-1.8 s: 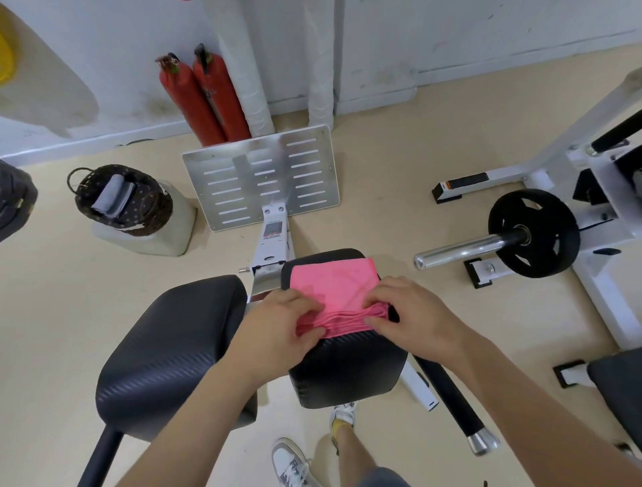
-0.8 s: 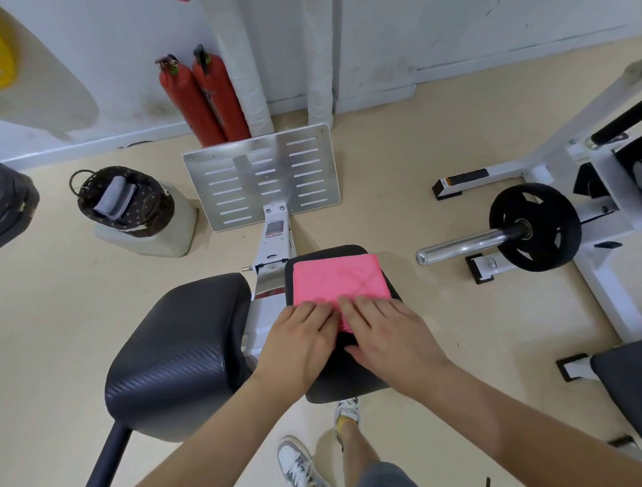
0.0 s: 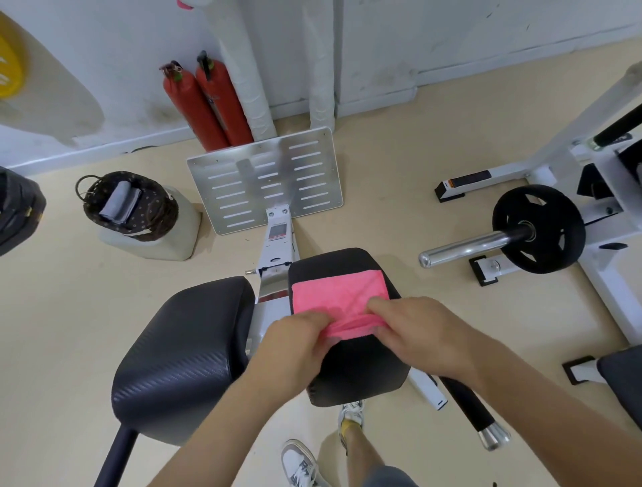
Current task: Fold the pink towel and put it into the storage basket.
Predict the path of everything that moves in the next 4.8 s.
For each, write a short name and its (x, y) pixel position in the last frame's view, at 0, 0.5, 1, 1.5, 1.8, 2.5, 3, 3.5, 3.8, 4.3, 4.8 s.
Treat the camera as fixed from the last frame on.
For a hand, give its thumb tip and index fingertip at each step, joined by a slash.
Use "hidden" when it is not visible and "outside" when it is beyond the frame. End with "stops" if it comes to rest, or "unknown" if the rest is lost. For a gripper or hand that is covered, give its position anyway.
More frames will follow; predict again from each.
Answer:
bright pink towel: (341, 302) (340, 296) (348, 291) (351, 277) (331, 304) hidden hidden hidden outside outside (68, 178)
left hand: (336, 327)/(339, 315) (322, 281)/(314, 292) (325, 304)/(329, 291) (319, 285)/(321, 278) (329, 330)/(318, 295) unknown
right hand: (371, 317)/(373, 314) (354, 271)/(359, 273) (356, 274)/(357, 262) (365, 285)/(353, 266) (341, 259)/(329, 246) unknown

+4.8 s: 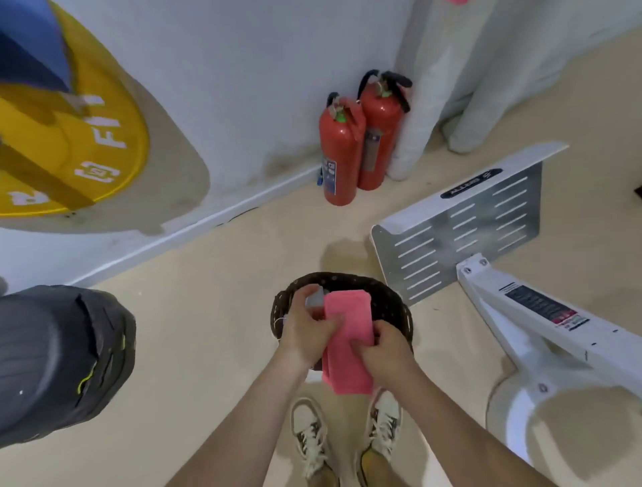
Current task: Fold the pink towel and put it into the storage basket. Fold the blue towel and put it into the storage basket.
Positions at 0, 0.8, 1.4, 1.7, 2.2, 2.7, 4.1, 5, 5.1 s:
bright pink towel: (348, 339) (346, 317) (343, 314) (342, 321) (342, 311) stops
left hand: (338, 315)/(321, 285) (335, 335)/(340, 300) (330, 322)/(334, 290) (325, 319)/(333, 292) (433, 62)/(510, 49) unknown
right hand: (350, 336)/(354, 332) (342, 318)/(346, 291) (329, 331)/(344, 288) (348, 312)/(353, 282) outside unknown

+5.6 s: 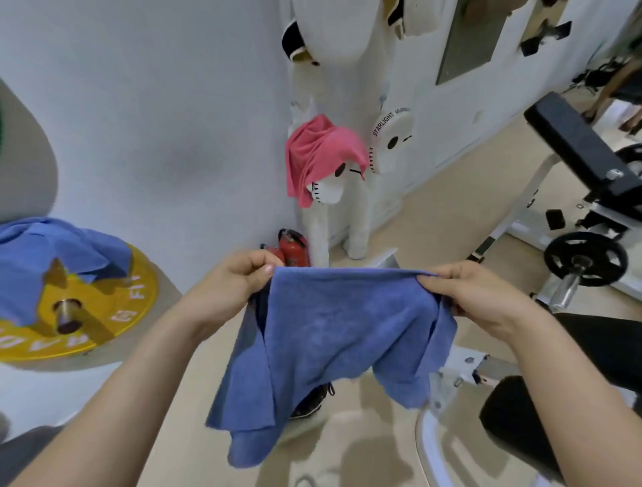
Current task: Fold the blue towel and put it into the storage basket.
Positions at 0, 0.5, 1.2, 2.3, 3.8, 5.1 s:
blue towel: (336, 326) outside hidden outside outside outside
left hand: (274, 270)/(285, 286) outside unknown
right hand: (417, 284)/(413, 301) (640, 486)/outside unknown

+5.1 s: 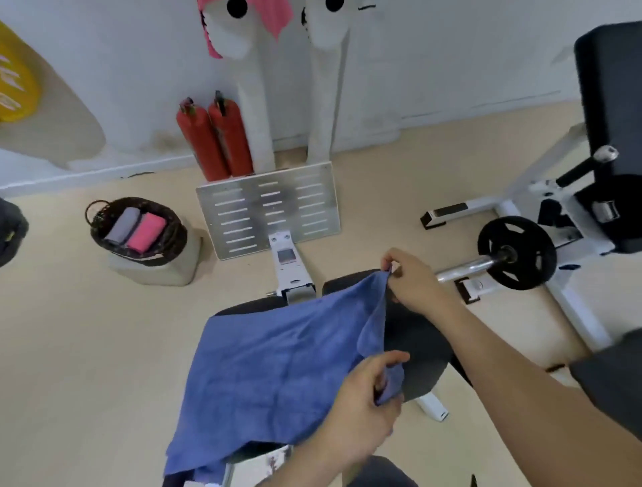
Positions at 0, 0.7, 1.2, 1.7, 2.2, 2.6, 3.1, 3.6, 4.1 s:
blue towel: (281, 372) (321, 341) (355, 344) (371, 336) (387, 343) (364, 338) (335, 359) (306, 373) (303, 375)
left hand: (395, 393)/(415, 363) (422, 347)/(451, 347) (383, 281)/(407, 286) (418, 259)/(414, 269) (414, 260)/(414, 265) (390, 295)/(399, 292) (180, 423)/(191, 408) (179, 449)/(182, 429) (177, 444)/(172, 447)
right hand: (388, 275)/(384, 274) (437, 308)/(451, 284) (452, 349)/(460, 354) (457, 349)/(463, 347) (478, 338)/(478, 342) (466, 318)/(455, 302) (261, 377)/(247, 349) (229, 436)/(207, 394) (208, 466)/(174, 433)

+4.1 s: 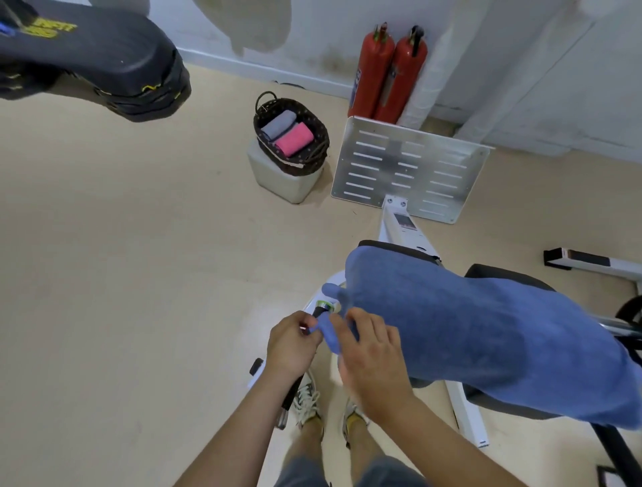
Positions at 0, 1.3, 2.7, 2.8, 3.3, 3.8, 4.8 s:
blue towel: (481, 336) (502, 328) (606, 366) (597, 369) (599, 368) (630, 395) outside
left hand: (319, 331)/(316, 331) (339, 235)/(348, 210) outside outside outside outside outside
right hand: (349, 363)/(335, 321) (433, 353)/(415, 342) outside (637, 422)/outside (631, 433)/(639, 417) outside outside

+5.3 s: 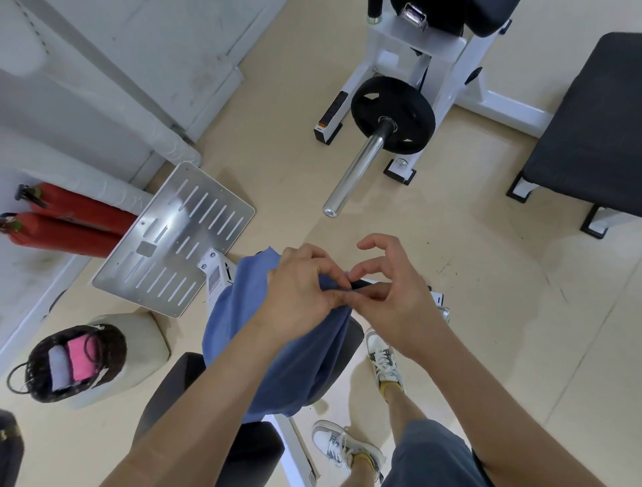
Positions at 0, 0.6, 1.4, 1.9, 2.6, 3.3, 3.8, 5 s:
blue towel: (281, 346) (252, 336) (194, 332) outside outside (30, 375) (1, 346) (223, 397)
left hand: (356, 292)/(352, 286) (334, 299)/(343, 288) (190, 404)/(172, 384) outside outside outside outside outside
right hand: (347, 290)/(360, 249) (343, 296)/(337, 279) (191, 215)/(191, 229) outside outside (25, 211)/outside (127, 229)/(89, 241) (314, 349)/(309, 336)

